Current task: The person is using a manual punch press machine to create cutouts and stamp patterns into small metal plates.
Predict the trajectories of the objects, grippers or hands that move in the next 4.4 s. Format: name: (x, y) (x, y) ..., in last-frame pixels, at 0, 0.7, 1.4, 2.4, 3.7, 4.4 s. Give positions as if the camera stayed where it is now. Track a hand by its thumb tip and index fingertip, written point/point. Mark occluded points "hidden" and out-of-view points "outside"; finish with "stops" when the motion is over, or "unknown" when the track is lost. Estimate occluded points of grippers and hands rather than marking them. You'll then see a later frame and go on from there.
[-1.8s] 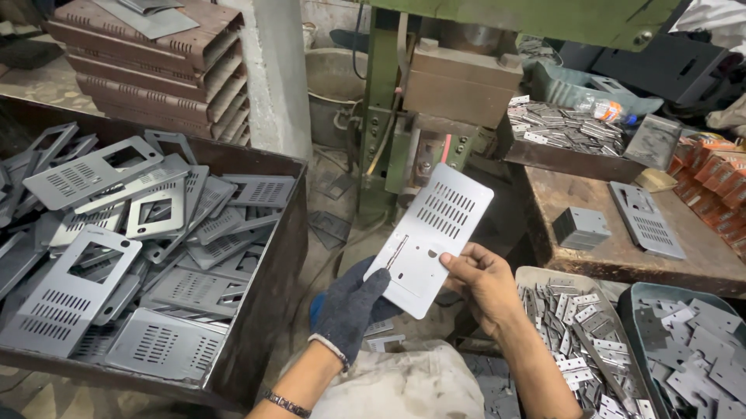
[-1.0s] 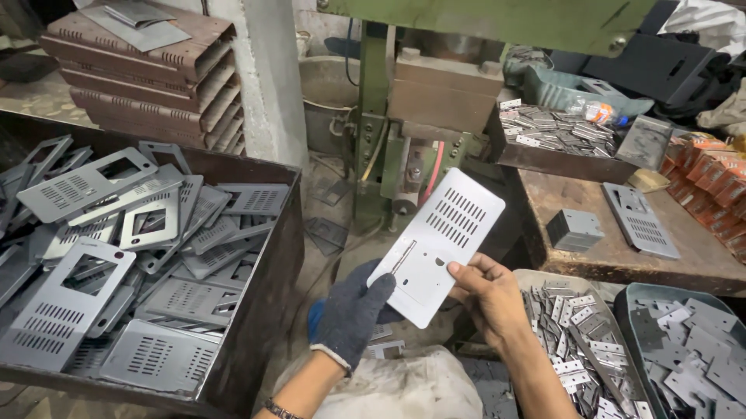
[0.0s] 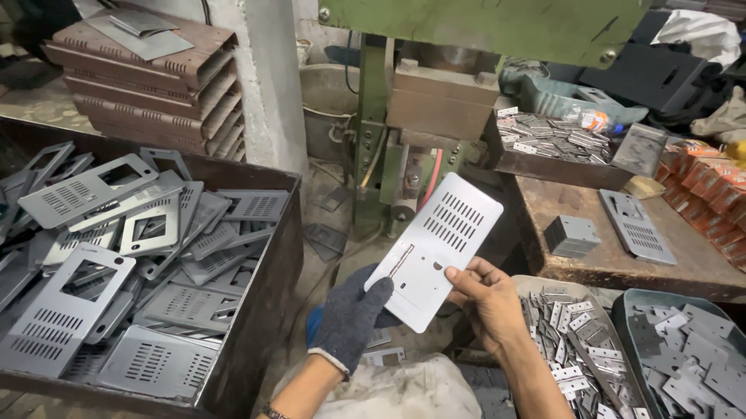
vented metal plate with hinged flap: (434, 251) (446, 215) (429, 182) (434, 181) (442, 177) (441, 215)
left hand: (387, 284)/(390, 272) (399, 239)/(399, 228) (391, 190)/(396, 188) (401, 189)/(396, 173) (414, 183)/(407, 174) (391, 253)/(386, 221)
right hand: (452, 270)/(454, 268) (470, 229)/(472, 231) (453, 182)/(455, 184) (458, 172)/(461, 171) (467, 167)/(469, 167) (457, 233)/(459, 221)

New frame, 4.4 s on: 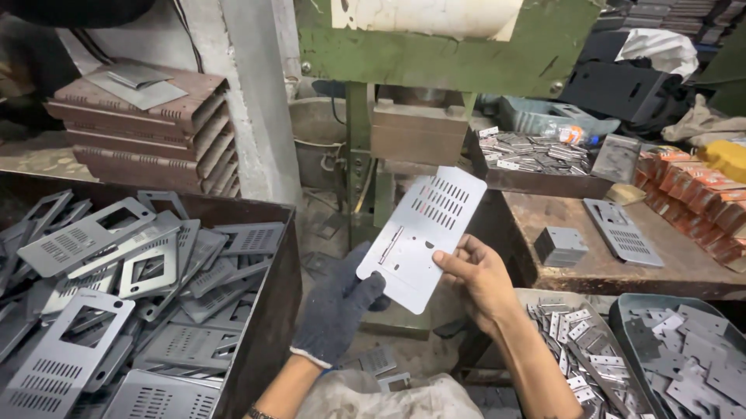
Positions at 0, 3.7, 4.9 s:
vented metal plate with square window: hidden (364, 314) (390, 324)
left hand: (377, 279)/(371, 248) (340, 270)/(354, 296) (379, 266)/(384, 287)

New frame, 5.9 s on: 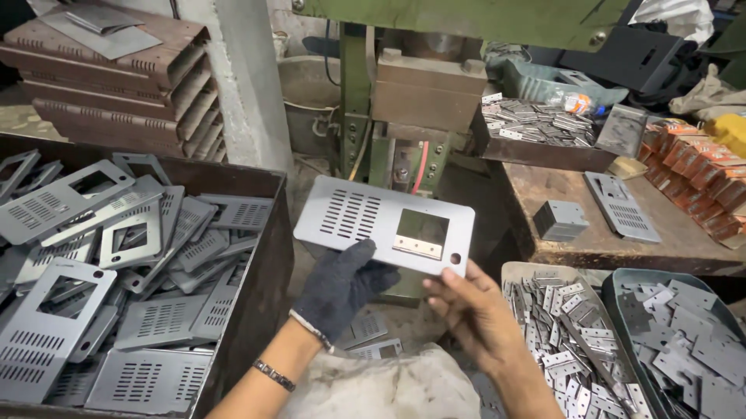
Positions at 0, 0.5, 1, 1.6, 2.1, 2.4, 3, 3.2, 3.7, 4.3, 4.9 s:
vented metal plate with square window: (385, 227) (385, 221) (383, 220) (373, 197) (370, 162) (375, 151) (372, 152) (375, 153) (385, 153) (388, 152) (365, 147)
small metal hinge: (417, 247) (421, 244) (421, 241) (414, 215) (407, 175) (409, 161) (409, 164) (412, 166) (423, 164) (426, 164) hidden
left hand: (368, 245)/(376, 234) (369, 248)/(373, 229) (369, 246)/(375, 231) (364, 218)/(359, 192) (361, 174)/(363, 165) (367, 155)/(366, 148) (364, 158)/(366, 154) (343, 154)/(347, 148) (342, 154)/(345, 153) (340, 151)/(345, 154) (319, 148)/(324, 141)
right hand: (447, 273)/(440, 261) (461, 269)/(459, 261) (462, 260)/(461, 258) (455, 230)/(453, 232) (446, 185)/(447, 191) (446, 167)/(444, 169) (447, 169)/(446, 172) (448, 171)/(448, 175) (458, 172)/(458, 176) (464, 175)/(464, 180) (439, 172)/(435, 174)

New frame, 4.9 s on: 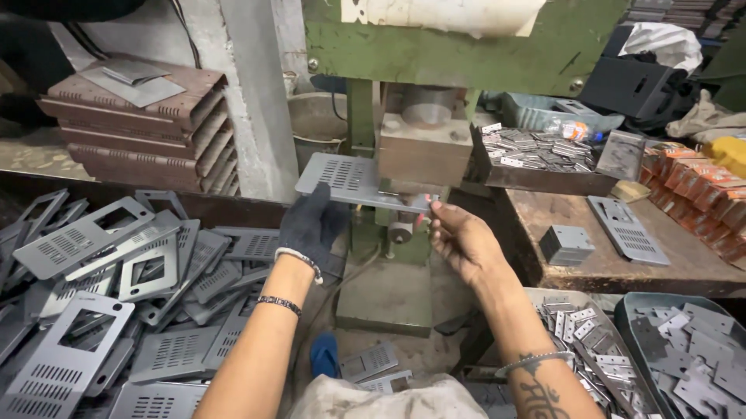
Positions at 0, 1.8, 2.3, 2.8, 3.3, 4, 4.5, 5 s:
vented metal plate with square window: (367, 185) hidden (410, 273) (411, 280) (417, 273) (418, 274) (434, 265) (428, 220)
small metal hinge: hidden hidden (386, 290) (386, 298) (387, 284) (387, 282) (402, 274) (400, 221)
small square metal plate: (572, 237) (464, 236) (409, 300) (408, 305) (408, 296) (408, 295) (423, 287) (423, 231)
right hand: (438, 206)/(435, 208) (470, 261)/(496, 227) (413, 328)/(427, 276) (433, 291)/(433, 282) (435, 288)/(441, 280) (436, 290)/(439, 279) (452, 281)/(457, 270) (451, 223)/(456, 216)

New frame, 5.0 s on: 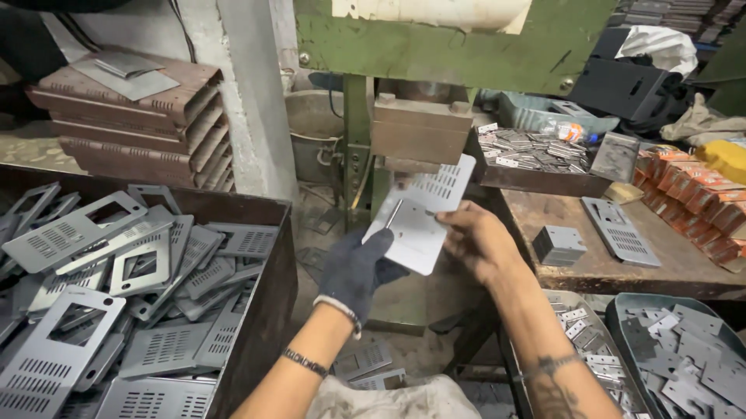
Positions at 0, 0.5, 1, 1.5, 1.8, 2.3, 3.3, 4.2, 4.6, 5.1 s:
small square metal plate: (416, 225) (412, 214) (410, 216) (409, 219) (408, 220) (408, 219) (413, 213) (412, 212) (412, 213) (420, 209)
left hand: (384, 234)/(395, 228) (386, 223)/(389, 217) (384, 225)/(389, 220) (381, 229)/(390, 224) (379, 230)/(389, 225) (380, 230)/(386, 225) (388, 220)/(396, 215) (387, 219)/(393, 216) (390, 224)/(392, 219) (400, 225)/(399, 215)
right hand: (444, 218)/(449, 211) (436, 201)/(435, 194) (435, 203)/(435, 198) (433, 206)/(431, 200) (431, 209)/(431, 199) (432, 207)/(429, 200) (437, 201)/(436, 196) (435, 200)/(437, 196) (435, 198)/(437, 197) (442, 190)/(451, 189)

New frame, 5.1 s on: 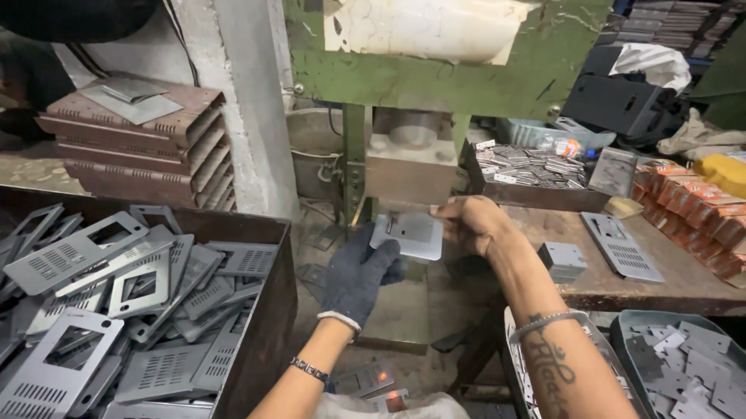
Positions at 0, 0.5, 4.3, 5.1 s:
vented metal plate with square window: hidden hidden (312, 275) (377, 293)
left hand: (393, 244)/(392, 235) (394, 244)/(392, 234) (292, 287)/(300, 266) (365, 326)/(373, 303)
right hand: (436, 209)/(445, 207) (437, 209)/(449, 207) (540, 332)/(539, 329) (420, 340)/(420, 336)

